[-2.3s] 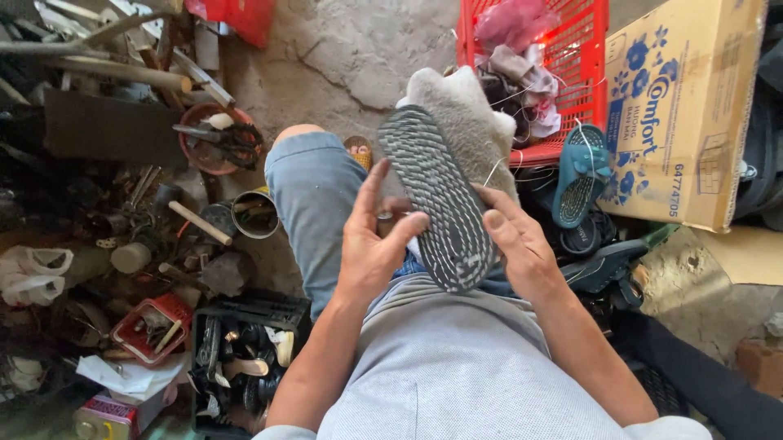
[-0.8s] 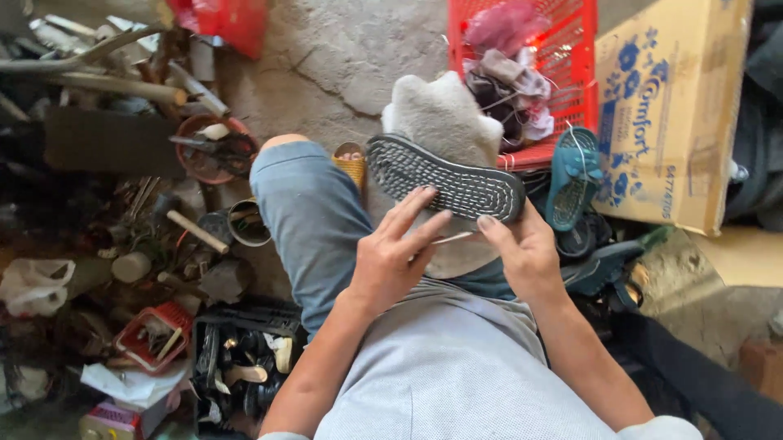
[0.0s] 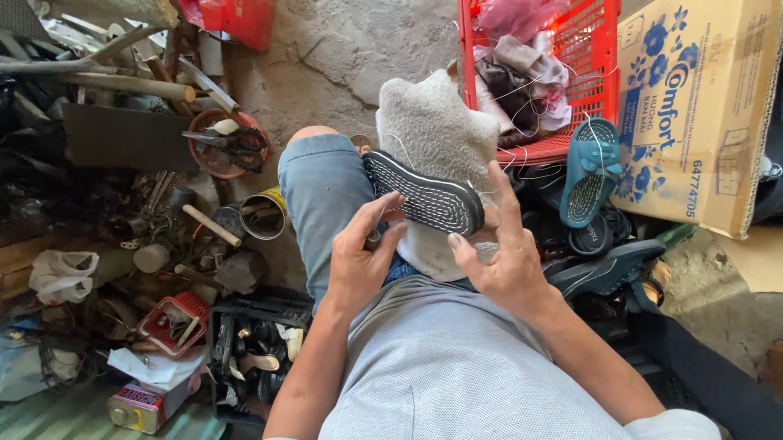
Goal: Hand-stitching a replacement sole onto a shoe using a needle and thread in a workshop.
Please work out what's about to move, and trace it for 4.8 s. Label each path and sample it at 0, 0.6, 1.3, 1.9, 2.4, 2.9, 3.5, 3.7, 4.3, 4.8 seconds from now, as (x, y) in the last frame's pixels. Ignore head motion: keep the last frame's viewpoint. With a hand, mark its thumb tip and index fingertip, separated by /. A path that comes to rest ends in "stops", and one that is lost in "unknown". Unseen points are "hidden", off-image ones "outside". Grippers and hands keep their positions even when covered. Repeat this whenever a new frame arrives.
black sole with white stitching: (423, 196) (423, 197) (436, 196) (456, 185) (427, 203) (386, 220) (402, 218) (394, 220) (410, 220) (415, 212)
white thread: (417, 186) (396, 148) (396, 148) (441, 196) (446, 196) (451, 197) (435, 220) (417, 224) (430, 218) (450, 161)
left hand: (403, 225)/(397, 193) (406, 207)/(404, 207) (370, 229)/(368, 201) (407, 224)/(424, 204) (402, 223)/(391, 196) (370, 222)/(375, 215) (377, 217)/(381, 215) (378, 218)/(381, 217) (380, 218)/(382, 220) (396, 217)/(394, 233)
right hand: (458, 237)/(497, 163) (455, 245)/(464, 176) (444, 212)/(446, 224) (494, 199)/(483, 218) (441, 229)/(462, 186) (413, 228)/(389, 199) (467, 223)/(459, 215) (450, 223)/(432, 226) (445, 213)/(430, 212) (411, 247)/(424, 190)

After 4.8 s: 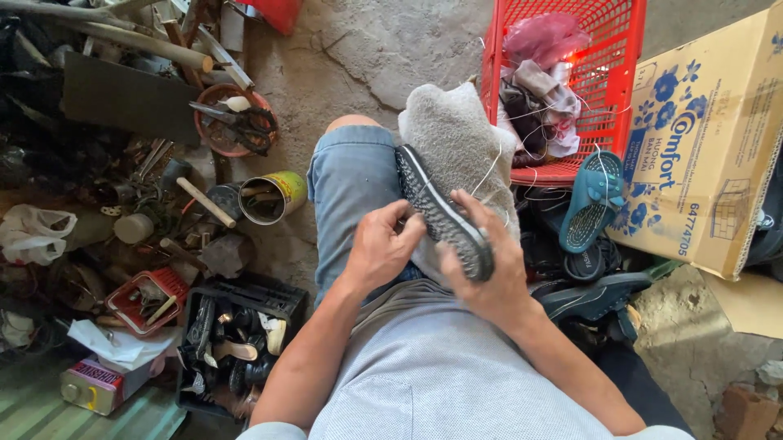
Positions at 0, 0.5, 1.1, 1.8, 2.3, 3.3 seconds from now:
black sole with white stitching: (443, 213) (472, 193) (475, 191) (470, 199) (392, 224) (446, 217)
white thread: (489, 171) (489, 171) (454, 195) (502, 165) (446, 230) (485, 205)
left hand: (418, 216)/(413, 231) (403, 231)/(418, 195) (416, 223)/(439, 201) (429, 213)/(428, 186) (381, 214)/(388, 211) (419, 208)/(418, 217)
right hand: (441, 246)/(463, 191) (507, 205)/(505, 207) (506, 206)/(501, 207) (478, 221)/(483, 209) (485, 227)/(484, 201) (516, 256)/(503, 193)

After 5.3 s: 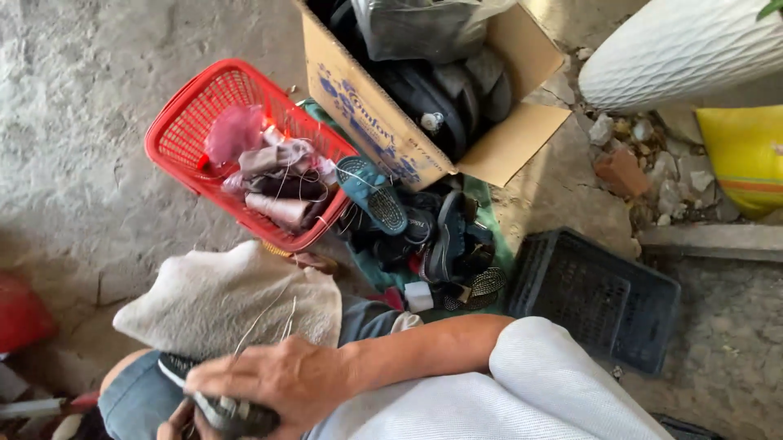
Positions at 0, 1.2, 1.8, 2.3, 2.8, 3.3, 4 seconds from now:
black sole with white stitching: (218, 397) (220, 397) (259, 310) (263, 309) (253, 319) (214, 410) (225, 397)
white thread: (259, 320) (259, 320) (184, 393) (205, 363) outside (192, 381) (215, 395)
right hand: (241, 439)/(188, 388) (247, 417)/(206, 390) (273, 308)/(274, 298) (284, 302)/(282, 297) (268, 318)/(277, 318) (258, 423)/(191, 409) (233, 399)/(210, 367)

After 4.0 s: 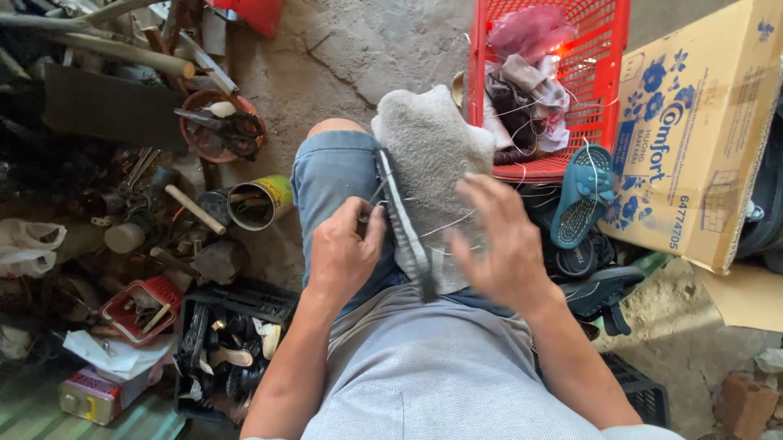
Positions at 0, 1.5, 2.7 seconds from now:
black sole with white stitching: (405, 224) (478, 196) (403, 233)
white thread: (443, 225) (414, 204) hidden
left hand: (380, 210)/(374, 219) (391, 222)/(394, 187) (377, 211)/(379, 202)
right hand: (446, 240)/(453, 200) (511, 213)/(515, 202) (409, 284)/(412, 209)

